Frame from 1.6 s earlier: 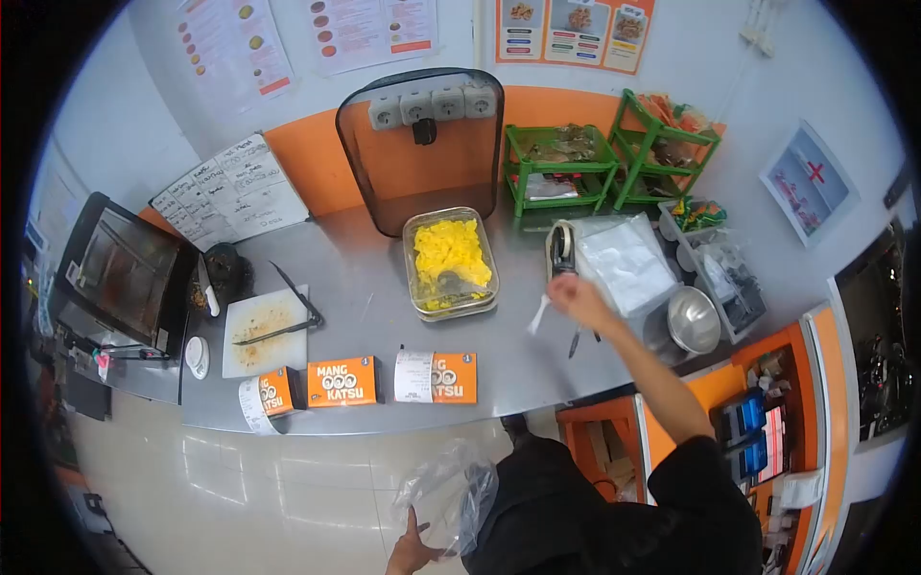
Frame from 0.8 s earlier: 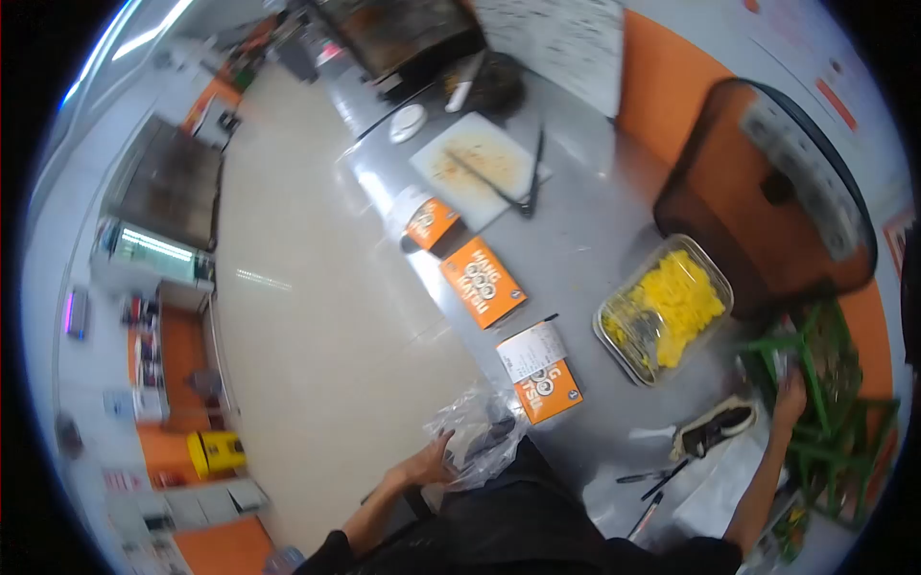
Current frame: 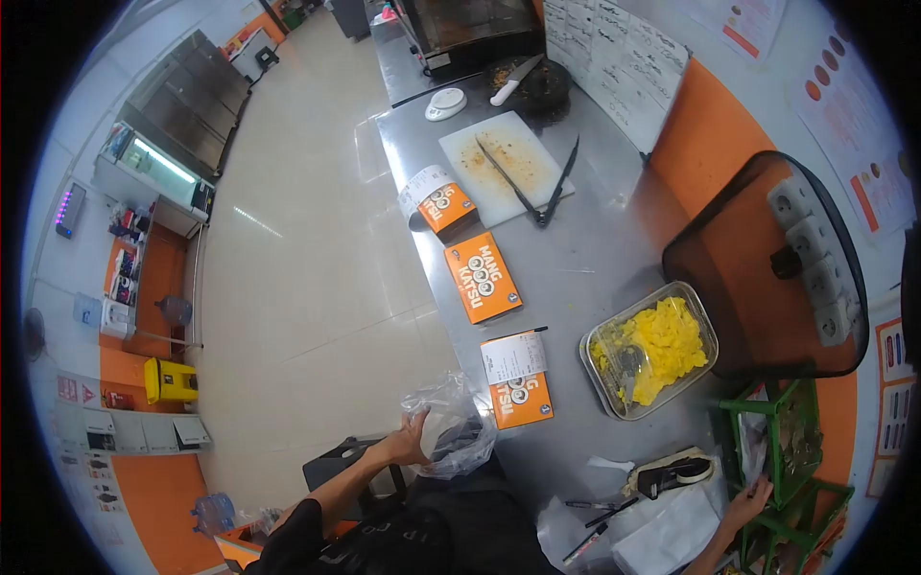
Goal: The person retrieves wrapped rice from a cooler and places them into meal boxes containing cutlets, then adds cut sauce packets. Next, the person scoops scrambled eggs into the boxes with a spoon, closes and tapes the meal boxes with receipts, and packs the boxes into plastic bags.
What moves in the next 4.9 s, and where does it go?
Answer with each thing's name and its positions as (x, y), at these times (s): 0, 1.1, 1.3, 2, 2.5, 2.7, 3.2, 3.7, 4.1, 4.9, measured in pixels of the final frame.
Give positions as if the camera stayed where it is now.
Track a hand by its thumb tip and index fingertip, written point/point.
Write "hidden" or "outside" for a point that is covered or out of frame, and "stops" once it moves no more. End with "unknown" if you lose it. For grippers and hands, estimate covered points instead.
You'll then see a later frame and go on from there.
clear plastic bag: (450, 424) (410, 433) (390, 422) (348, 378) (384, 388) (373, 388) (297, 340) (340, 250) (433, 241) (424, 245)
orange meal box: (482, 277) (482, 277) (482, 277) (482, 277) (482, 277) (482, 277) (482, 277) (499, 269) (531, 220) (450, 280)
small clear plastic packet: hidden hidden (751, 437) (725, 402) (401, 495) (411, 379) hidden hidden hidden hidden
left hand: (432, 468)/(424, 408) (404, 475)/(385, 430) (383, 458)/(352, 407) (355, 424)/(325, 365) (386, 427)/(375, 324) (357, 424)/(350, 321) (286, 391)/(269, 311) (311, 306)/(315, 227) (400, 301)/(407, 208) (376, 252)/(394, 198)
right hand: (752, 488)/(761, 477) (755, 442)/(762, 435) (758, 444)/(767, 443) (767, 440)/(772, 390) (365, 435)/(386, 410) (388, 393)/(404, 393) (314, 335)/(325, 312) (463, 288)/(502, 230) (439, 213)/(535, 154) (418, 286)/(447, 231)

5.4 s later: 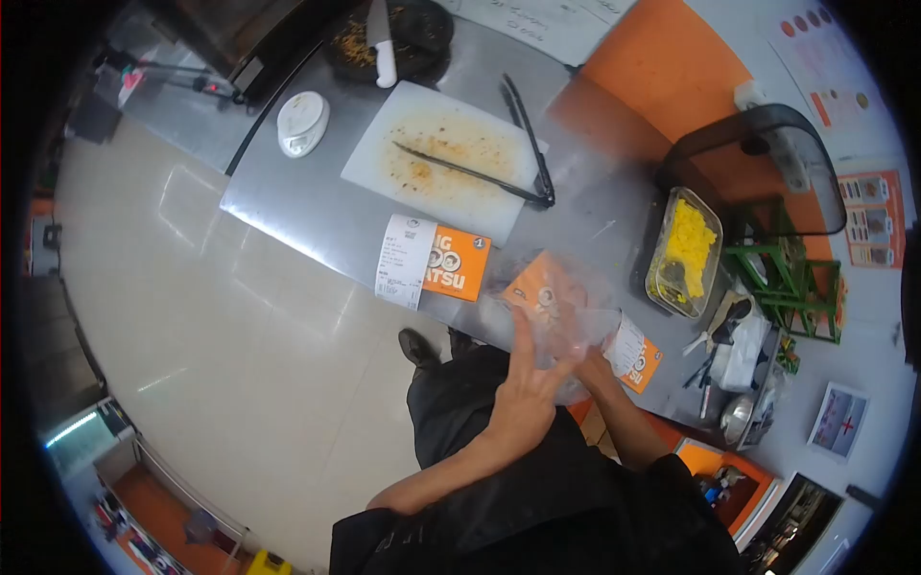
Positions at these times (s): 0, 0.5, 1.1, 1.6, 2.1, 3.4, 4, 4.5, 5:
clear plastic bag: (554, 319) (544, 345) (550, 353) (552, 334) (585, 340) (588, 365) (615, 364) (591, 331) (583, 331)
orange meal box: (550, 299) (562, 305) (562, 305) (562, 305) (562, 305) (589, 329) (578, 345) (578, 345) (595, 362)
orange meal box with receipt: (439, 260) (430, 258) (415, 247) (500, 339) (529, 307) (575, 334) (574, 336) (574, 336) (582, 329)
left hand: (536, 381)/(563, 327) (547, 378)/(539, 340) (499, 369)/(489, 319) (513, 390)/(469, 279) (544, 380)/(537, 285) (585, 290)/(588, 256) (551, 306)/(555, 261) (558, 335)/(577, 214) (572, 343)/(592, 318)
right hand: (536, 324)/(542, 293) (440, 316)/(419, 243) (437, 325)/(431, 205) (550, 381)/(549, 315) (552, 329)/(568, 276) (656, 401)/(668, 388) (677, 403)/(708, 364) (626, 337)/(637, 323) (567, 361)/(591, 305)

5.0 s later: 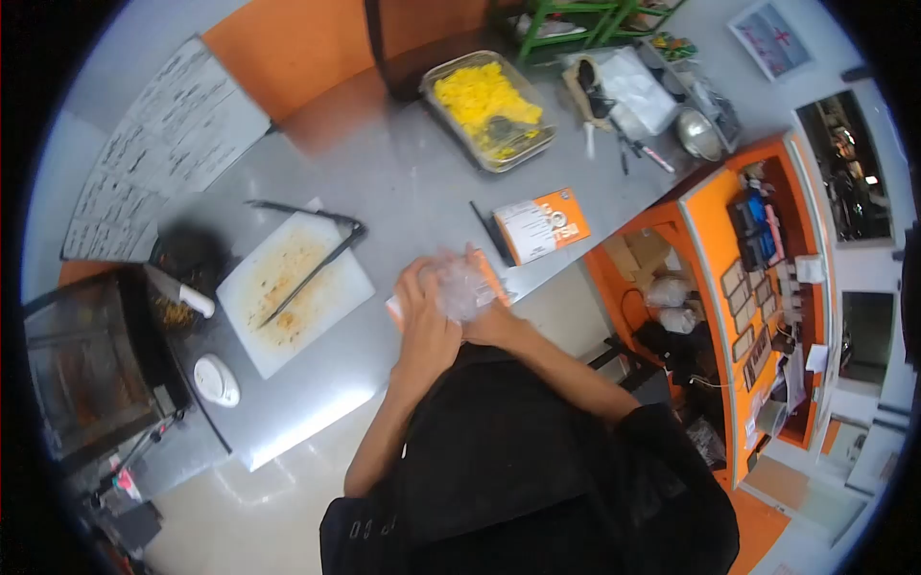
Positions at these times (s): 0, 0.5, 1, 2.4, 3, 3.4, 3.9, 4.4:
clear plastic bag: (453, 290) (462, 330) (465, 364) (491, 302) (472, 398) (516, 464) (546, 528) (551, 514)
orange meal box: (476, 307) (498, 307) (518, 313) (478, 296) (439, 381) (460, 449) (504, 526) (521, 521)
orange meal box with receipt: (449, 292) (464, 341) (474, 373) (482, 308) (473, 401) (517, 462) (546, 530) (568, 517)
left hand: (455, 308)/(445, 277) (480, 334)/(459, 284) (438, 319)/(447, 293) (438, 308)/(472, 310) (437, 348)/(470, 346) (444, 393)/(481, 390) (492, 451)/(531, 455) (532, 530)/(496, 481)
right hand: (470, 321)/(441, 264) (429, 364)/(420, 319) (460, 409)/(443, 356) (488, 340)/(496, 329) (489, 417)/(482, 384) (524, 515)/(563, 494) (549, 562)/(561, 551) (639, 465)/(622, 486)

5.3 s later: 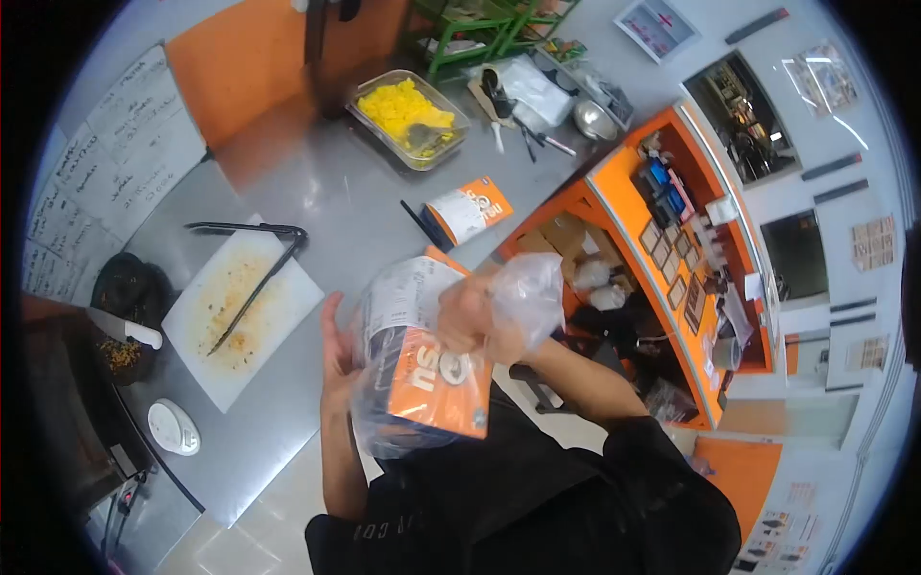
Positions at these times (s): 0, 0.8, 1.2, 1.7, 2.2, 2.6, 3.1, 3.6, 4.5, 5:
clear plastic bag: (432, 352) (382, 273) (379, 242) (377, 246) (367, 259) (377, 265) (380, 258) (371, 261) (384, 258) (391, 260)
orange meal box with receipt: (432, 367) (379, 265) (385, 226) (382, 236) (365, 251) (381, 252) (387, 247) (380, 254) stops
thin white tie: hidden hidden hidden (340, 170) (366, 227) (359, 223) (351, 219) (342, 215) (371, 248) (368, 251)
left hand: (387, 364)/(344, 294) (381, 326)/(360, 326) (385, 261)/(350, 268) (354, 254)/(367, 254) (374, 241)/(364, 238) (381, 253)/(365, 256) (358, 237)/(365, 245) (344, 249)/(359, 253) (364, 283)/(374, 259) (360, 277)/(372, 253)
right hand: (453, 295)/(478, 322) (361, 272)/(372, 253) (366, 266)/(358, 249) (353, 178)/(346, 180) (374, 222)/(371, 226) (396, 235)/(391, 237) (428, 256)/(423, 264) (370, 231)/(360, 241) (394, 251)/(391, 252) (388, 239)/(382, 242)

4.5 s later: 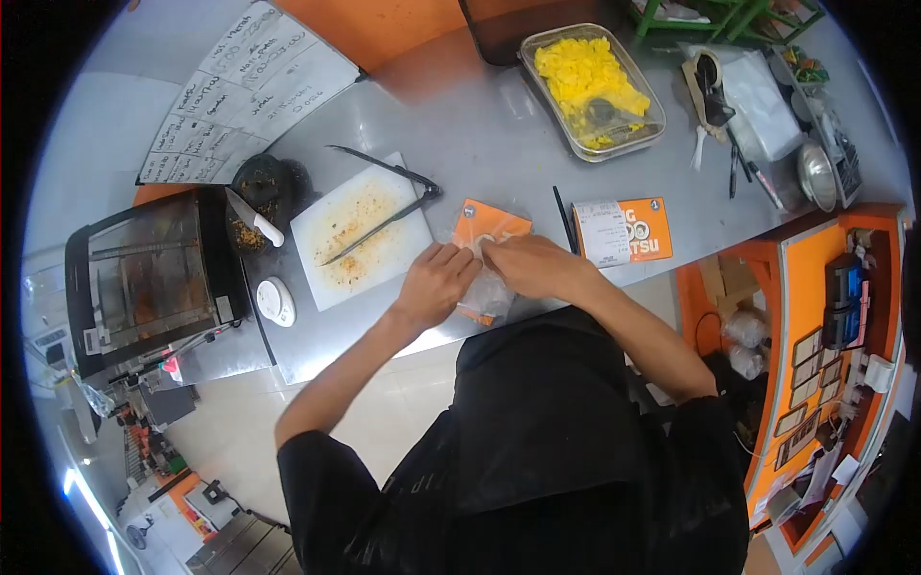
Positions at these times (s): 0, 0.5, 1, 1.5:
left hand: (455, 283)/(474, 264) (451, 278)/(472, 258) (458, 251)/(457, 236) (468, 251)/(460, 249)
right hand: (499, 264)/(499, 261) (497, 249)/(492, 247) (479, 284)/(479, 258) (485, 247)/(492, 237)

